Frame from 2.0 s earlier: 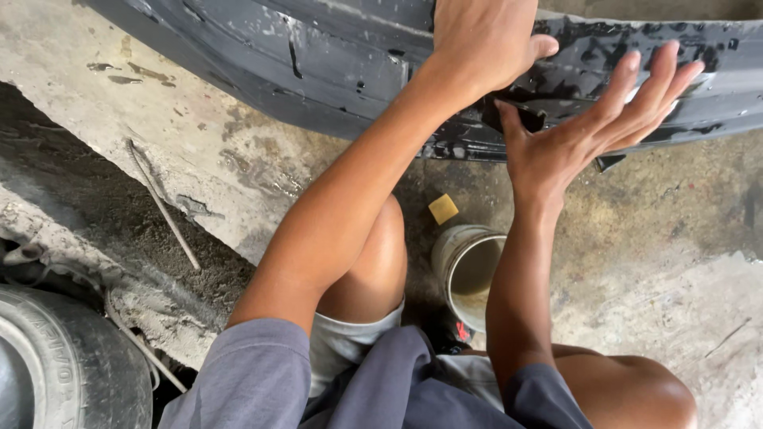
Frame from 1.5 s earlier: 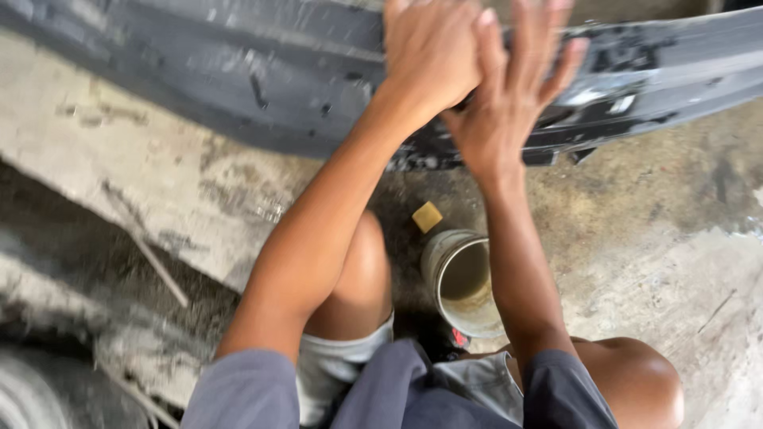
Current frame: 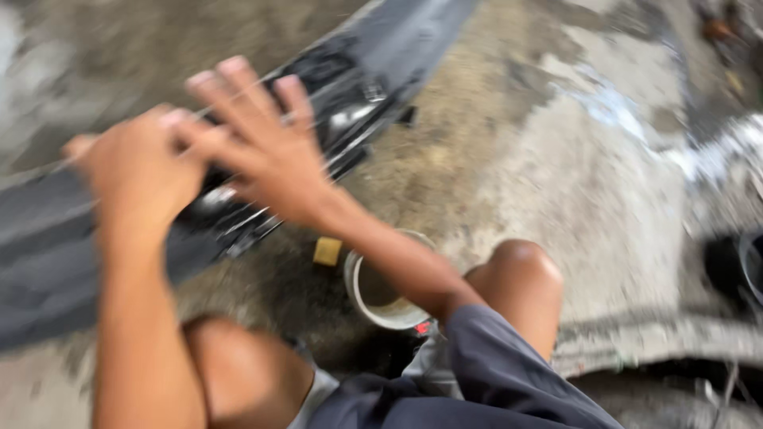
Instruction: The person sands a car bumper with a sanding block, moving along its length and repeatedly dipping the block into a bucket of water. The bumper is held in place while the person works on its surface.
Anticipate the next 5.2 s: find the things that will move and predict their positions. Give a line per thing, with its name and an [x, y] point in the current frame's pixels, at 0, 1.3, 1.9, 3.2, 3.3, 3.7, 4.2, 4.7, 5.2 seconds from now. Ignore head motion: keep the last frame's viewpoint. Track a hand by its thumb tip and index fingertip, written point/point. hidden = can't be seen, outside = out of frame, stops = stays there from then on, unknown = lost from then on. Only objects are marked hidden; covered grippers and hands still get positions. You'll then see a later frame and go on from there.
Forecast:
left hand: [196, 132]/[179, 135] [183, 129]/[142, 136] [190, 132]/[156, 137] [190, 131]/[144, 137] [193, 130]/[148, 129] [184, 130]/[142, 134] [185, 136]/[145, 139] [189, 129]/[152, 132] [184, 134]/[149, 142]
right hand: [237, 178]/[175, 126] [225, 161]/[144, 121] [228, 167]/[167, 107] [231, 143]/[136, 116] [235, 149]/[150, 117] [236, 154]/[156, 125] [230, 167]/[159, 122] [206, 187]/[174, 109] [234, 164]/[189, 150]

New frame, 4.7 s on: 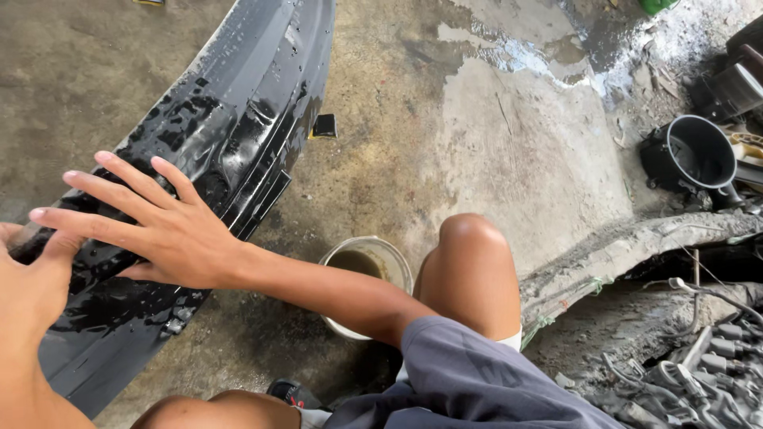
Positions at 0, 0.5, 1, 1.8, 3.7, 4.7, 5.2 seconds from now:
black sandpaper piece: [134, 261] [147, 263] [159, 265] [149, 261] hidden hidden hidden
left hand: [82, 223]/[41, 239] [76, 231]/[41, 252] [82, 237]/[30, 257] [89, 233]/[30, 252] unknown
right hand: [111, 281]/[22, 221] [141, 243]/[70, 252] [127, 271]/[112, 233] [129, 265]/[183, 206] [86, 199]/[68, 112] [110, 175]/[115, 130] [124, 154]/[141, 125]

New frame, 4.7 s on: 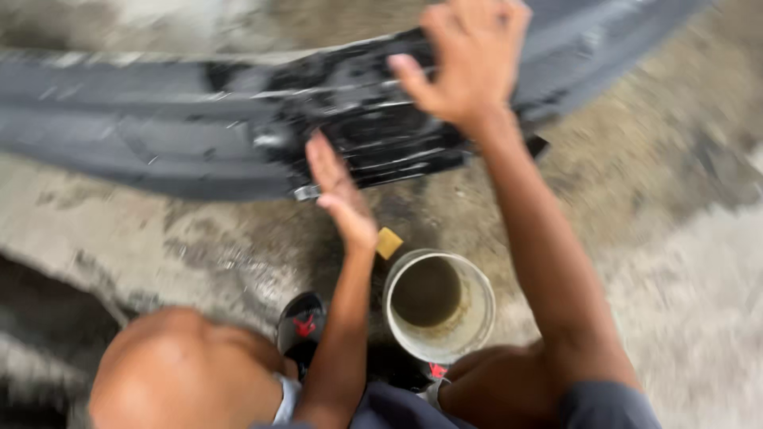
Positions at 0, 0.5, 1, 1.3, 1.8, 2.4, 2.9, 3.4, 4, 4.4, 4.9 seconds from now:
black sandpaper piece: hidden hidden hidden hidden hidden hidden hidden [335, 140] [316, 134] [319, 133] [288, 149]
left hand: [317, 188]/[309, 133] [318, 158]/[306, 117] [298, 161]/[304, 107] [298, 154]/[300, 100] [316, 148]/[299, 99] [317, 167]/[295, 110] [315, 169]/[298, 107] [279, 177]/[301, 112] [259, 145]/[304, 103] [303, 158]/[302, 105] [253, 188]/[266, 138]
right hand: [403, 64]/[434, 33] [422, 56]/[450, 42] [436, 52]/[461, 35] [435, 50]/[463, 37] [436, 49]/[462, 33] [431, 51]/[456, 35] [437, 53]/[462, 37] [441, 52]/[466, 36] [436, 49]/[458, 34] [426, 51]/[451, 30] [393, 63]/[424, 21]

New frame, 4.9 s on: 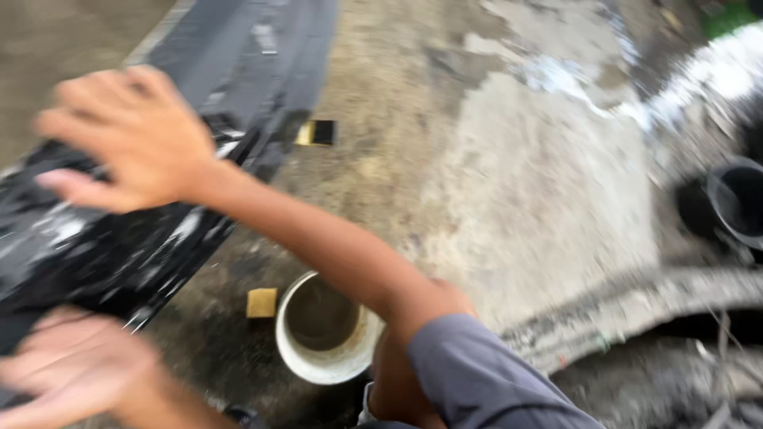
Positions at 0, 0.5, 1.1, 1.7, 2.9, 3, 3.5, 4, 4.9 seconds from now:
black sandpaper piece: [26, 328] [4, 327] outside outside [3, 306] [4, 308] [27, 303] [31, 312] outside
left hand: [3, 407]/outside outside/[7, 333] outside outside outside outside outside outside outside
right hand: [55, 179]/[57, 121] [52, 168]/[59, 116] [51, 165]/[56, 113] [49, 159]/[55, 110] [56, 167]/[59, 118] [55, 165]/[54, 116] [71, 153]/[76, 118] [64, 164]/[65, 117] [52, 166]/[58, 119]

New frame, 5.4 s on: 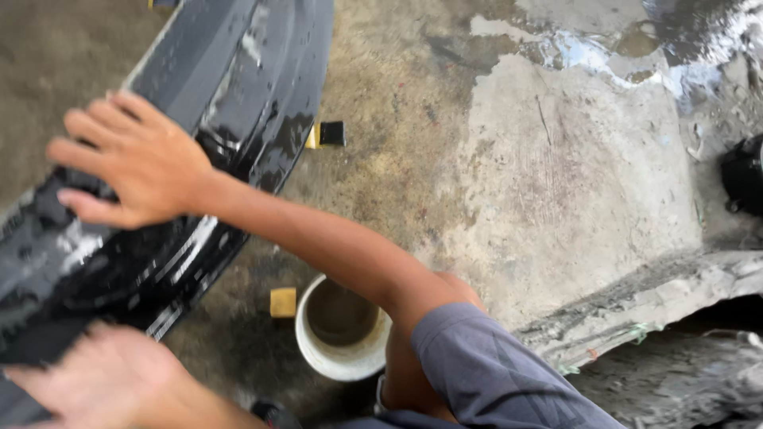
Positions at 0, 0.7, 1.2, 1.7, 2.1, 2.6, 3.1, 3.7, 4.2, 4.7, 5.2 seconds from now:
black sandpaper piece: [48, 342] [37, 345] [45, 340] [36, 336] [19, 332] hidden hidden hidden hidden [244, 288] [102, 279]
left hand: outside outside outside outside outside [100, 316]/[64, 319] [335, 287]/[339, 270] [322, 276]/[326, 265] [300, 290]/[303, 281] [237, 294]/[235, 289] [100, 270]/[75, 271]
right hand: [69, 195]/[65, 147] [70, 194]/[65, 145] [73, 192]/[71, 144] [74, 191]/[69, 140] [73, 190]/[70, 142] [102, 178]/[117, 151] [150, 139]/[139, 119] [142, 142]/[140, 119] [128, 144]/[124, 120] [134, 150]/[126, 133] [133, 150]/[130, 134]

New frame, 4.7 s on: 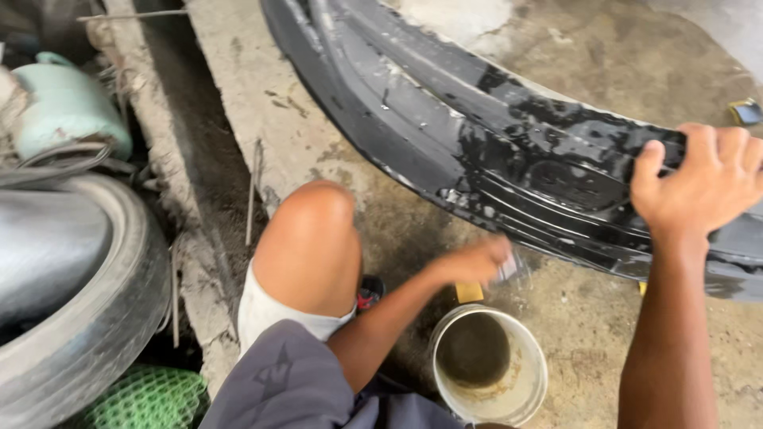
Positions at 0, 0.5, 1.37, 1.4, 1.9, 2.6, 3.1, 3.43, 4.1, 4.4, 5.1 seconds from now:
black sandpaper piece: [510, 265] [523, 169] [526, 152] [527, 154] [526, 160] [524, 167] [523, 144] [523, 148] [528, 162] [526, 169] [527, 174]
left hand: [505, 260]/[507, 257] [536, 168]/[523, 150] [549, 168]/[524, 122] [548, 166]/[523, 121] [566, 187]/[514, 139] [541, 165]/[515, 132] [530, 152]/[523, 121] [530, 167]/[515, 131] [567, 188]/[526, 143] [565, 185]/[525, 139] [577, 195]/[537, 141]
right hand: [660, 163]/[679, 154] [665, 164]/[681, 158] [667, 159]/[680, 154] [668, 158]/[680, 154] [661, 156]/[677, 152] [665, 158]/[682, 155] [671, 162]/[686, 156] [668, 159]/[683, 154] [666, 157]/[681, 151] [657, 144]/[682, 141] [664, 148]/[692, 142]

